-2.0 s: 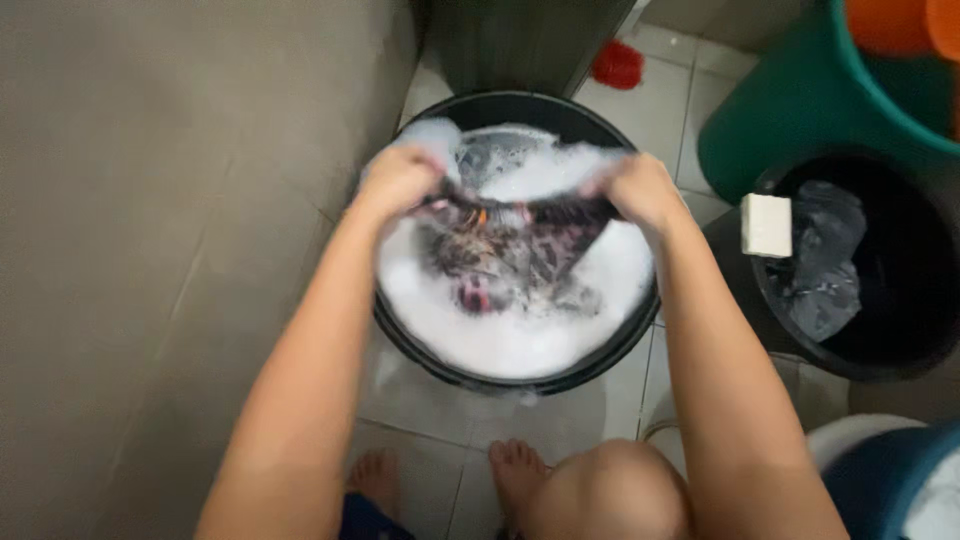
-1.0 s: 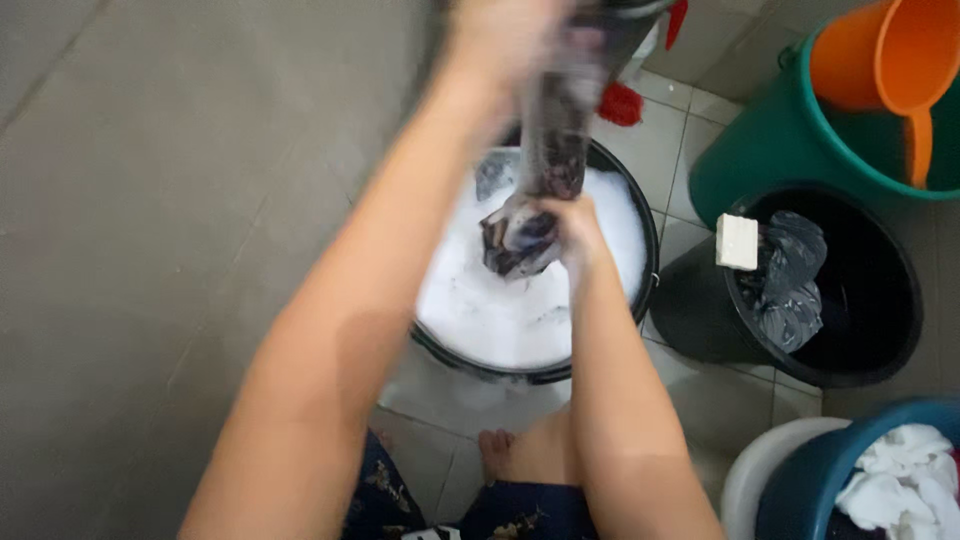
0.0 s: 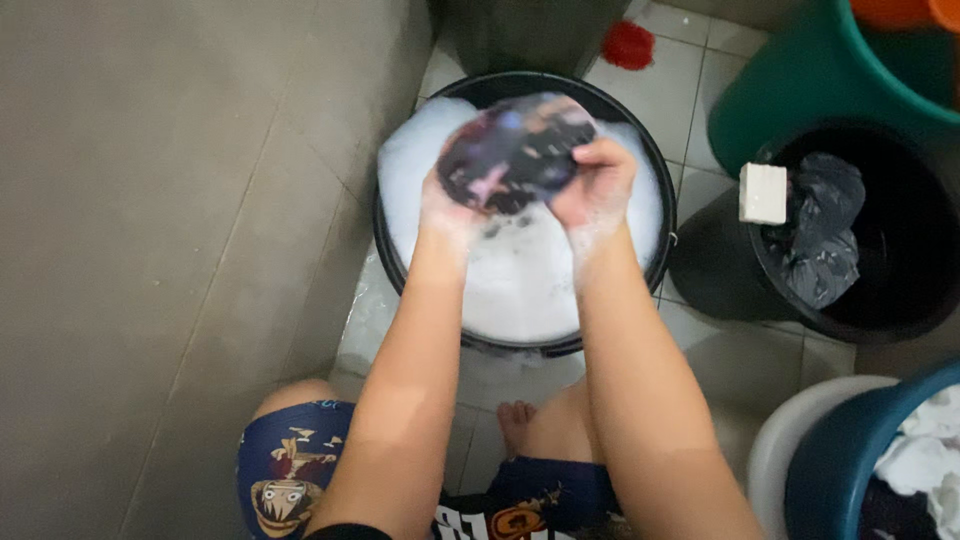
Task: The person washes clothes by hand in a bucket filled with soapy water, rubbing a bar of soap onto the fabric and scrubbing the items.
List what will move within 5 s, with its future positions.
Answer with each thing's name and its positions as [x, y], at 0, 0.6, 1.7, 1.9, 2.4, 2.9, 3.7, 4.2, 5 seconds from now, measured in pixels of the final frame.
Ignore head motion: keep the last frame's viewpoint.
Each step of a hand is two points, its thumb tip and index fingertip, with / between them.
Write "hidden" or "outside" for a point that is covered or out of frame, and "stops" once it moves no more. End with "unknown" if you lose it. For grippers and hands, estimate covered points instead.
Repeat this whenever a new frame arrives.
dark garment with pink and red print: [514, 153] [516, 173] [486, 205] [499, 187] [742, 150] [911, 208] stops
grey and cream patterned garment: hidden hidden hidden hidden hidden hidden [593, 224] [629, 200] [543, 211]
left hand: [456, 143]/[475, 121] [508, 156]/[503, 152] [538, 279]/[557, 257] [563, 275]/[569, 266] [780, 224]/[782, 194] [557, 234]/[554, 217] [520, 226]/[520, 219] [564, 257]/[550, 227] [534, 201]/[529, 195]
right hand: [582, 144]/[563, 116] [560, 109]/[529, 119] [522, 194]/[520, 179] [537, 193]/[540, 179] [831, 136]/[864, 114] [876, 43]/[893, 20] [622, 214]/[612, 207] [662, 155]/[664, 158] [540, 246]/[536, 221]

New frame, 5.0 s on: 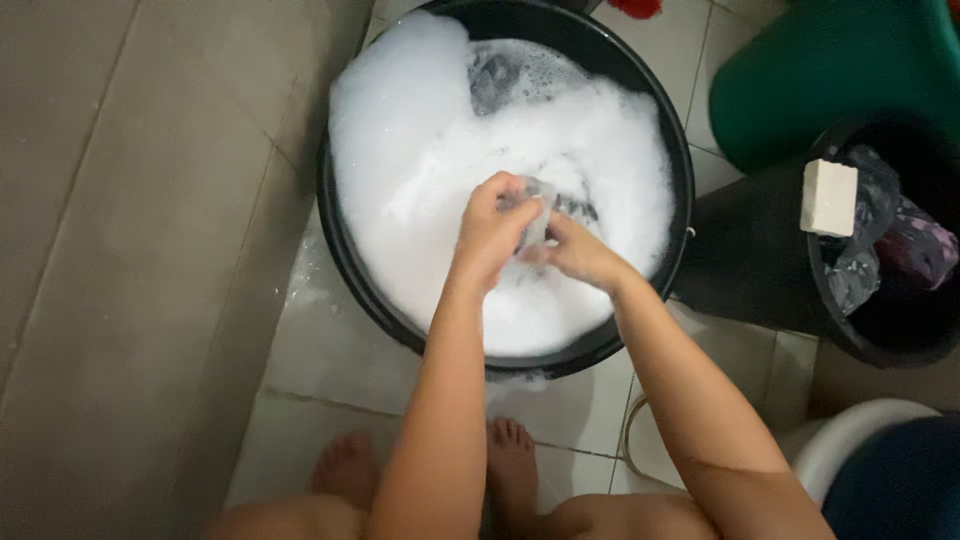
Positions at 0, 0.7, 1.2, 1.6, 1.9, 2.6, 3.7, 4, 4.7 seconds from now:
grey and cream patterned garment: [537, 214] [540, 189] [563, 201] [527, 206] [517, 203] [512, 212] [577, 219] [538, 244] [510, 223]
left hand: [533, 205]/[523, 192] [442, 155]/[422, 153] [579, 242]/[566, 205] [536, 197]/[534, 186] [521, 195]/[512, 184] [501, 184]/[502, 177] [522, 290]/[521, 286] [556, 310]/[542, 291] [423, 187]/[458, 146]
right hand: [526, 259]/[521, 222] [672, 166]/[667, 162] [606, 190]/[589, 173] [561, 217]/[557, 186] [534, 222]/[540, 207] [544, 226]/[533, 218] [681, 154]/[665, 131] [611, 225]/[606, 176] [605, 217]/[591, 223]

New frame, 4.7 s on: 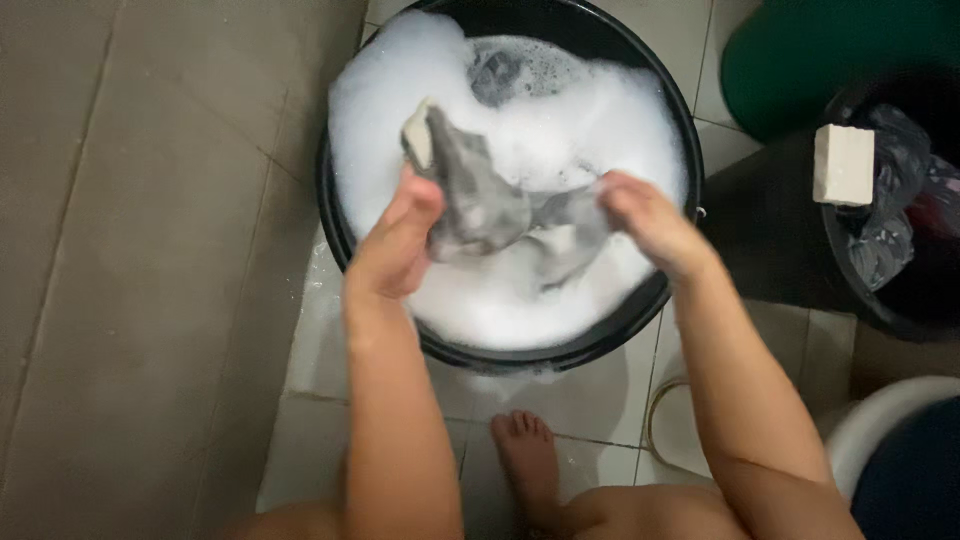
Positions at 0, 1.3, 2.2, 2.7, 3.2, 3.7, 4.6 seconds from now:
grey and cream patterned garment: [502, 207] [483, 233] [444, 244] [432, 226] [470, 254] [479, 219] [516, 261]
white bar of soap: [845, 165] [569, 195] [468, 198] [430, 253] [492, 173] hidden hidden
left hand: [402, 179]/[442, 133] [455, 257]/[478, 227] [415, 229]/[448, 207] [393, 223]/[448, 199] [390, 205]/[456, 195] [440, 200]/[471, 182] [479, 234]/[515, 232]
right hand: [603, 191]/[590, 198] [548, 222]/[563, 178] [443, 231]/[438, 198] [436, 224]/[449, 190] [463, 192]/[467, 184] [431, 247]/[427, 220] [565, 147]/[584, 110]

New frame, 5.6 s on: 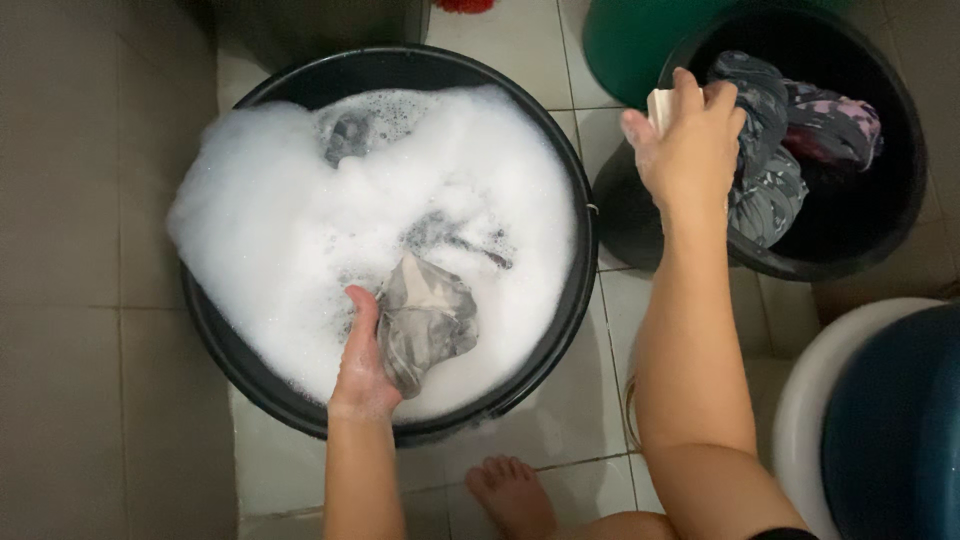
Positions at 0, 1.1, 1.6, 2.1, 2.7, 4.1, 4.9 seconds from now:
grey and cream patterned garment: [425, 318] [399, 260] [342, 309] [341, 324] [312, 322] [318, 297] [321, 333]
white bar of soap: [662, 111] [630, 140] hidden hidden hidden hidden hidden
left hand: [350, 288]/[414, 282] [351, 380]/[360, 363] [203, 330]/[240, 311] [331, 298]/[329, 275] [157, 332]/[214, 317] [296, 293]/[336, 272] [251, 323]/[301, 302]
right hand: [629, 125]/[679, 74] [455, 173]/[430, 159] [349, 295]/[361, 285] [330, 256]/[348, 261] [378, 305]/[361, 280] [298, 311]/[309, 287] [367, 318]/[369, 315]

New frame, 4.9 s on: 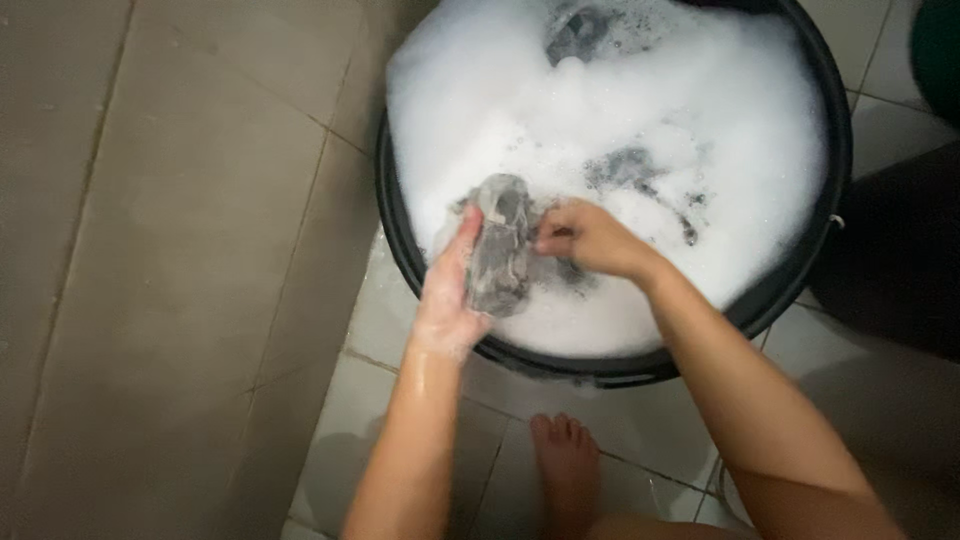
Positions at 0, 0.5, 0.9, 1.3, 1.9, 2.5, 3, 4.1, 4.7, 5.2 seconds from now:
grey and cream patterned garment: [504, 245] [492, 234] [499, 226] [522, 254] [524, 232] [531, 245] [595, 165] [626, 313] [612, 290] [615, 305]
left hand: [463, 208]/[510, 208] [419, 203]/[440, 196] [377, 188]/[367, 171] [516, 201]/[539, 210] [426, 198]/[454, 199] [574, 244]/[569, 230] [398, 98]/outside [587, 244]/[581, 255] [600, 225]/[617, 235] [602, 235]/[613, 242]
right hand: [542, 251]/[544, 248] [568, 194]/[562, 188] [588, 226]/[585, 203] [508, 209]/[515, 200] [592, 162]/[588, 157] [567, 168]/[577, 165] [892, 102]/[907, 129] [627, 298]/[641, 236] [619, 302]/[631, 266] [624, 269]/[638, 265]

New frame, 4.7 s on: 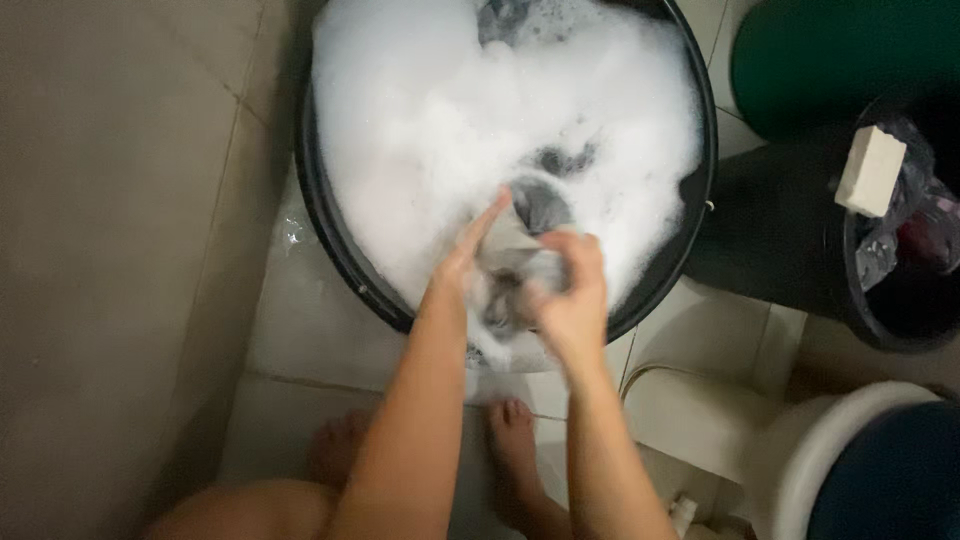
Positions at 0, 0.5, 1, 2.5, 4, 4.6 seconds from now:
grey and cream patterned garment: [521, 262] [520, 276] [495, 238] [506, 247] [497, 271] [530, 246]
left hand: [504, 192]/[520, 203] [506, 203]/[515, 210] [465, 207]/[453, 202] [485, 252]/[492, 234] [477, 238]/[477, 228] [544, 201]/[553, 199]
right hand: [534, 278]/[546, 240] [530, 240]/[543, 235] [497, 255]/[511, 234] [493, 257]/[515, 211] [533, 244]/[524, 226] [549, 214]/[551, 225]

